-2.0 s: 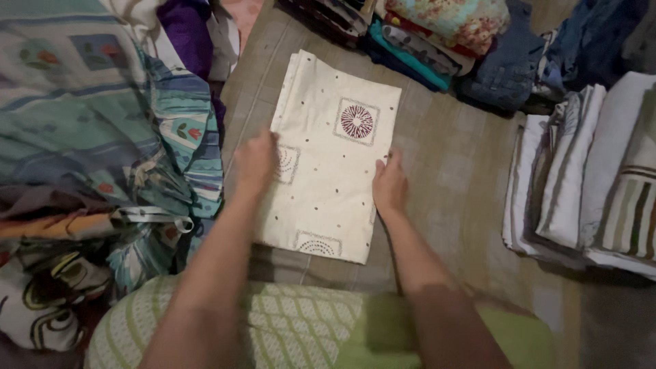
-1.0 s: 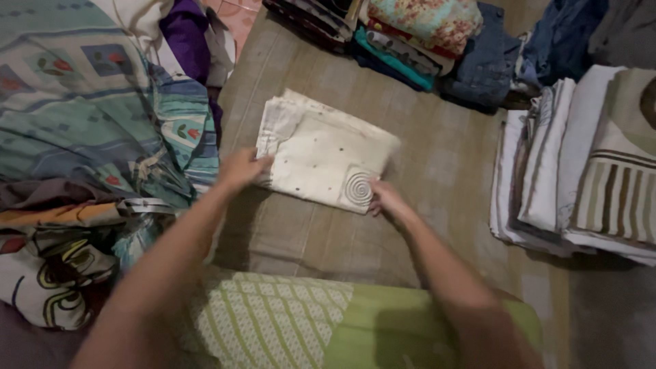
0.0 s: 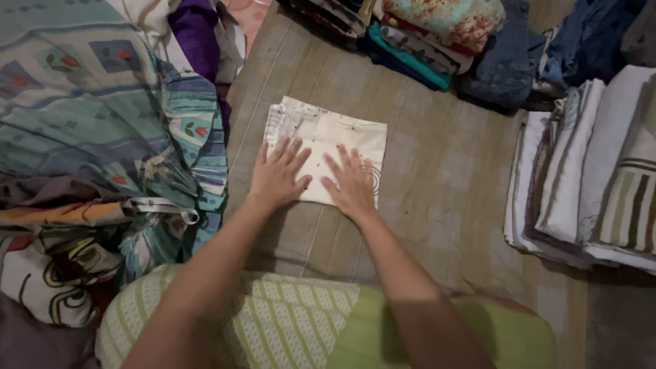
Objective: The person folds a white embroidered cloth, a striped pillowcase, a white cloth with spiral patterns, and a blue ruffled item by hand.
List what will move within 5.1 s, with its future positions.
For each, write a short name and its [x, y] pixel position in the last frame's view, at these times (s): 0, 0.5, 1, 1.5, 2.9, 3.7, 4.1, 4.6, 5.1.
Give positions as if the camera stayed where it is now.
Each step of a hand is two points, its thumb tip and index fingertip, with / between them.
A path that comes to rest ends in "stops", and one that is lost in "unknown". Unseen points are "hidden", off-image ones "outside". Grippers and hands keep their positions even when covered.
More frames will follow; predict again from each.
white cloth with spiral patterns: [326, 152] [326, 160] [428, 165] outside outside outside stops
blue ruffled tulip pillowcase: [90, 108] [90, 108] [90, 108] [90, 108] [90, 108] [90, 108] [64, 101] [107, 118] [326, 184]
left hand: [309, 177]/[307, 148] [292, 178]/[264, 214] [405, 156]/[369, 111] [616, 164]/[612, 97] outside [278, 142]/[255, 107] [174, 135]/[141, 125] [208, 151]/[149, 125] [335, 213]/[329, 196]
right hand: [324, 179]/[330, 152] [368, 175]/[360, 171] [475, 170]/[470, 152] outside outside [366, 150]/[372, 114] [215, 168]/[213, 153] [302, 54]/[291, 61] [502, 135]/[507, 136]

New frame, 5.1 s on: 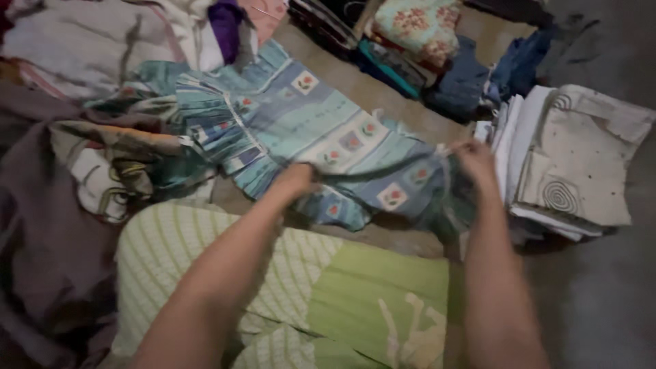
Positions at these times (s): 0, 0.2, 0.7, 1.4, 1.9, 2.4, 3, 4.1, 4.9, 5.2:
blue ruffled tulip pillowcase: [323, 149] [335, 152] [312, 146] [395, 114] [449, 123] [463, 82] [361, 156] [359, 160] [322, 151] [315, 147]
left hand: [319, 190]/[315, 177] [304, 180]/[277, 175] [307, 162]/[319, 165] [274, 47]/[280, 46] outside outside [268, 157]/[250, 129] [327, 182]/[324, 171] [279, 153]/[270, 150] [272, 146]/[254, 145]
right hand: [456, 146]/[459, 149] [416, 158]/[426, 147] [334, 162]/[334, 164] [530, 61]/[520, 53] outside outside [420, 215]/[438, 205] [424, 181]/[423, 177] [352, 178]/[364, 167] [355, 172]/[357, 169]

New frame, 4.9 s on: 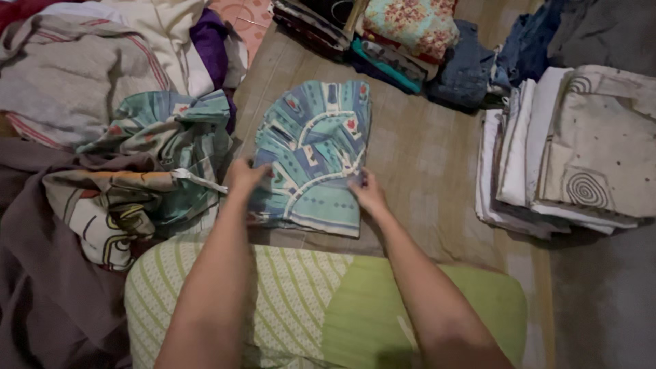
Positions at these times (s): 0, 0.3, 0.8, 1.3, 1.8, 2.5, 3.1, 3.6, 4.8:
blue ruffled tulip pillowcase: [313, 162] [305, 161] [323, 148] [338, 166] [333, 169] [624, 126] [578, 124] [611, 133] [611, 133]
blue ruffled tulip pillowcase: [169, 144] [169, 144] [169, 144] [169, 144] [169, 144] [169, 144] [169, 144] [169, 144] [263, 146]
left hand: [270, 170]/[261, 167] [262, 163]/[244, 164] [286, 117]/[287, 118] [301, 157]/[288, 159] [332, 179]/[313, 172] [608, 100]/[563, 55] [555, 177]/[562, 116] [380, 126]/[364, 78] [274, 152]/[240, 113]
right hand: [351, 182]/[363, 168] [354, 174]/[355, 171] [374, 131]/[369, 131] [378, 187]/[381, 192] [367, 193]/[358, 187] outside [589, 163]/[623, 144] [442, 147]/[447, 126] [339, 83]/[339, 71]

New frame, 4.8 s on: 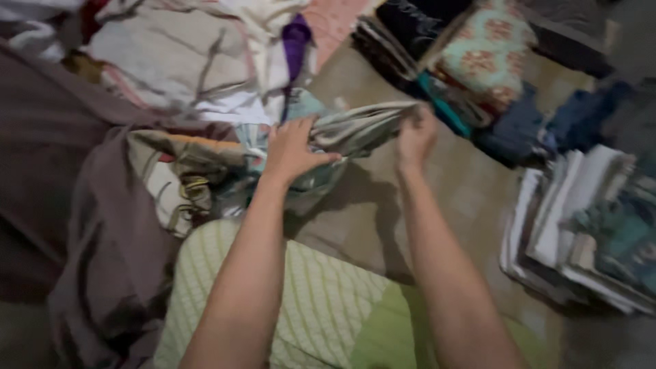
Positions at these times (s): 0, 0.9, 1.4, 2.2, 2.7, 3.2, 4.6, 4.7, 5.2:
blue ruffled tulip pillowcase: [313, 149] [405, 145] [363, 162] [337, 172] [350, 175] [442, 173] [361, 191] [360, 194] [349, 213]
left hand: [335, 159]/[316, 114] [366, 164]/[370, 127] [355, 187]/[359, 199] [307, 149]/[324, 157] [323, 139]/[332, 145] [348, 100]/[360, 104] [314, 170]/[299, 172] [317, 161]/[303, 164] [327, 145]/[321, 132]
right hand: [409, 115]/[412, 104] [529, 196]/[533, 186] [422, 225]/[413, 223] [423, 204]/[409, 202] [455, 186]/[445, 181] [617, 197]/[602, 188] [452, 255]/[450, 262] [456, 245]/[452, 250] [454, 227]/[456, 228]

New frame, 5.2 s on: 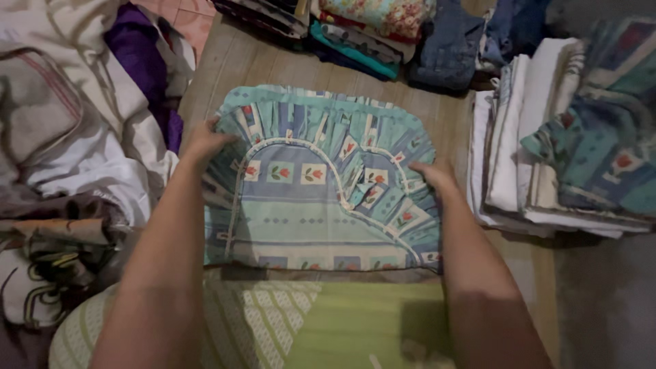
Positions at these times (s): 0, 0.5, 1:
blue ruffled tulip pillowcase: [320, 184] [315, 172] [321, 169]
left hand: [234, 136]/[224, 124] [281, 165]/[275, 139] [252, 186]/[245, 170]
right hand: [411, 166]/[417, 164] [392, 177]/[411, 157] [420, 199]/[417, 195]

